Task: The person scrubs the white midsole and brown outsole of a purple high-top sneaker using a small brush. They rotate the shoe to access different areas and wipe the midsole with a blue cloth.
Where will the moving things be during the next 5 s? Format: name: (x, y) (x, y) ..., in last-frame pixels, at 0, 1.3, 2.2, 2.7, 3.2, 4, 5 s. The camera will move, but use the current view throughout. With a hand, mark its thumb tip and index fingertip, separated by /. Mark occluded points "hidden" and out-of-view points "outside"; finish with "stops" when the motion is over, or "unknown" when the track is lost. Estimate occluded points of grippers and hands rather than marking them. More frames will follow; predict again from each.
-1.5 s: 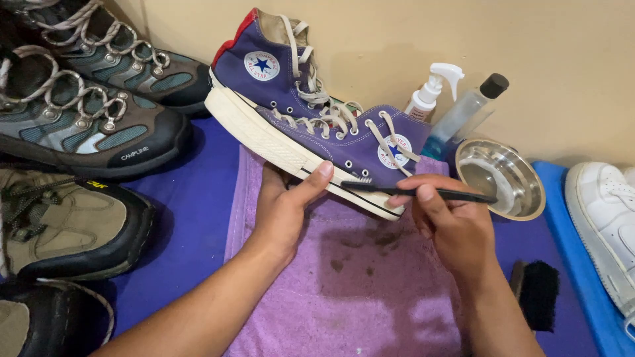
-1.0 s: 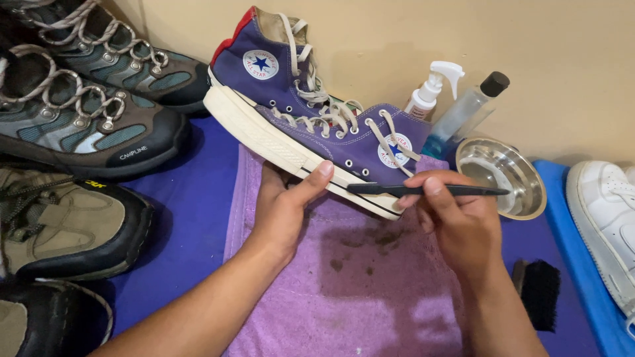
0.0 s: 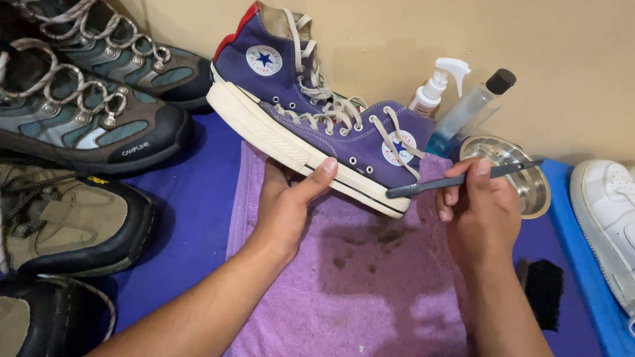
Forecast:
black toothbrush with white bristles: (464, 178) (463, 178) (460, 181) (464, 179) (446, 186) (569, 195) (451, 267)
left hand: (330, 164)/(301, 136) (331, 157)/(288, 139) (333, 158)/(290, 137) (335, 159)/(289, 137) (336, 161)/(291, 138) (329, 167)/(317, 140) (331, 164)/(308, 135)
right hand: (484, 159)/(448, 179) (479, 159)/(443, 176) (472, 162)/(438, 179) (478, 161)/(445, 176) (461, 165)/(428, 184) (570, 189)/(565, 189) outside/(439, 335)

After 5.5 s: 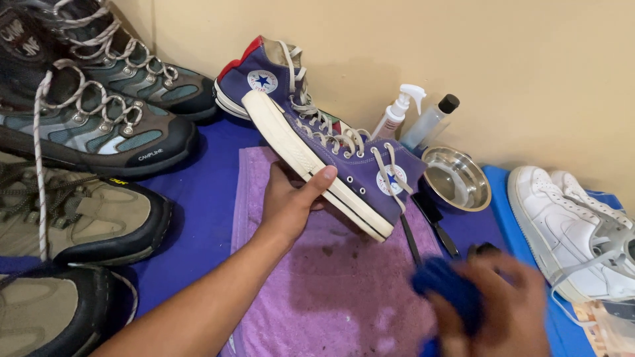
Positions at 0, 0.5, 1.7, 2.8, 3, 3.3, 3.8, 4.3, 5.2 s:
purple high-top sneaker: (337, 165) (317, 152) (305, 144) (327, 158) (344, 162) (368, 165) (343, 130) (400, 130) (380, 167)
blue cloth: (446, 291) (362, 204) (363, 192) (417, 319) stops
left hand: (330, 170)/(306, 161) (332, 156)/(289, 158) (322, 150)/(271, 142) (324, 170)/(294, 151) (337, 185)/(313, 154) (320, 169)/(292, 134) (275, 134)/(261, 127) (286, 145)/(310, 141) (318, 177)/(330, 186)
right hand: (433, 295)/(453, 263) (361, 204)/(361, 189) (349, 190)/(347, 181) (381, 156)/(393, 166) (397, 157)/(407, 162) (427, 153)/(434, 162) (454, 156)/(458, 151) (468, 159)/(439, 142) (446, 160)/(408, 136)

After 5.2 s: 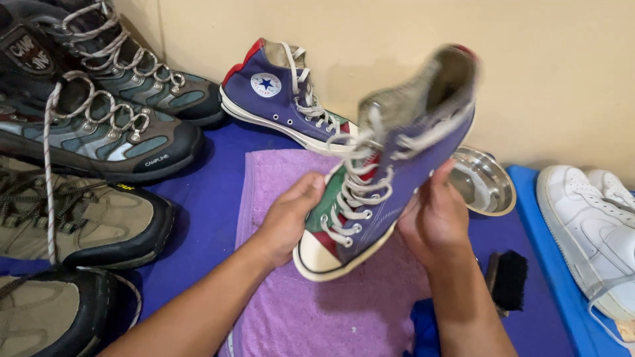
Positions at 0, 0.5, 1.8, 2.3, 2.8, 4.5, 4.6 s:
purple high-top sneaker: (385, 169) (352, 143) (342, 148) (334, 142) (350, 146) (358, 152) (358, 152)
blue cloth: (424, 329) (424, 329) (424, 329) (438, 328) outside stops
left hand: (321, 180)/(334, 190) (299, 160)/(307, 174) (291, 151)/(322, 157) (287, 150)/(317, 152) (294, 155)/(317, 162) (302, 160)/(321, 175) (308, 157)/(329, 173)
right hand: (456, 161)/(415, 136) (328, 240)/(356, 149) (441, 166)/(431, 161) outside/(448, 344) unknown

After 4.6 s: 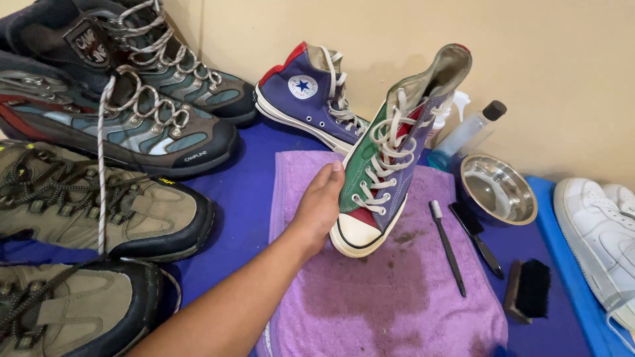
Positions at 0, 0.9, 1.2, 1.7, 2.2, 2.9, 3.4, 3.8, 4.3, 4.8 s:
purple high-top sneaker: (392, 159) (412, 178) (431, 163) (420, 146) (412, 140) (403, 124) (393, 124) (388, 124) stops
left hand: (343, 160)/(361, 177) (364, 180)/(396, 208) (393, 196)/(388, 185) (364, 194)/(380, 192) (362, 178)/(369, 152) (354, 175)/(353, 140) (348, 174)/(347, 139) (345, 174)/(344, 144) (347, 176)/(343, 153) (344, 175)/(345, 157)
right hand: outside/(552, 337) (466, 186)/(408, 162) (456, 169)/(433, 162) (491, 166)/(446, 137) (444, 178)/(450, 141) (423, 183)/(436, 144) (418, 185)/(425, 147) (420, 181)/(422, 155) (477, 175)/(476, 175) (432, 248)/(461, 261)

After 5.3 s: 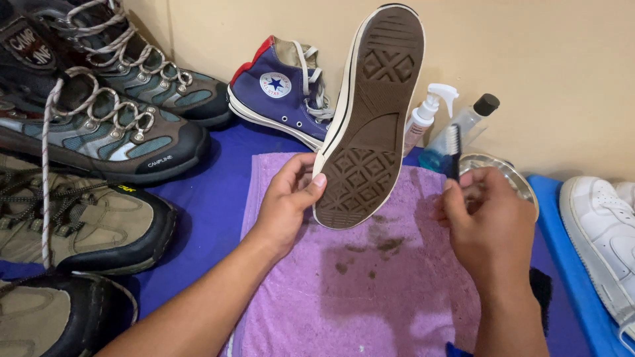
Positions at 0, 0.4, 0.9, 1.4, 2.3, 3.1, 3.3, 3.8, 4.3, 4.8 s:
black toothbrush with white bristles: (453, 174) (449, 162) (515, 179) (459, 185) (457, 180) (458, 194) (433, 201) (405, 244) (362, 266) (369, 262)
right hand: (450, 181)/(459, 190) (451, 185)/(462, 160) (543, 176)/(509, 167) (468, 176)/(461, 171) (460, 173)/(443, 181) (458, 174)/(451, 203) (430, 184)/(426, 199) (393, 224)/(395, 238) (354, 255)/(365, 267) (361, 252)/(367, 262)

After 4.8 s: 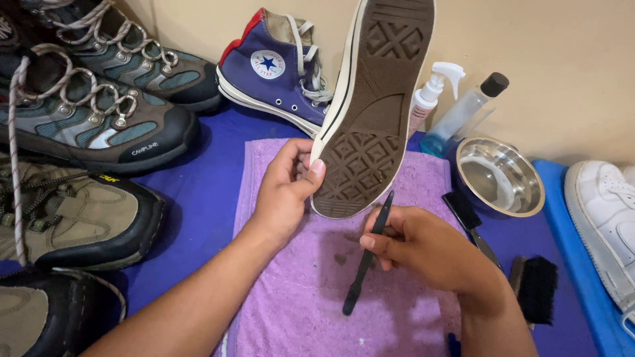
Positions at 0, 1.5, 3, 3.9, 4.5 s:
black toothbrush with white bristles: (369, 253) (426, 190) (401, 201) (388, 197) (387, 196)
right hand: (360, 242)/(366, 252) (420, 186)/(418, 190) (389, 200)/(389, 198) (376, 196)/(377, 194) (379, 193)/(375, 196)

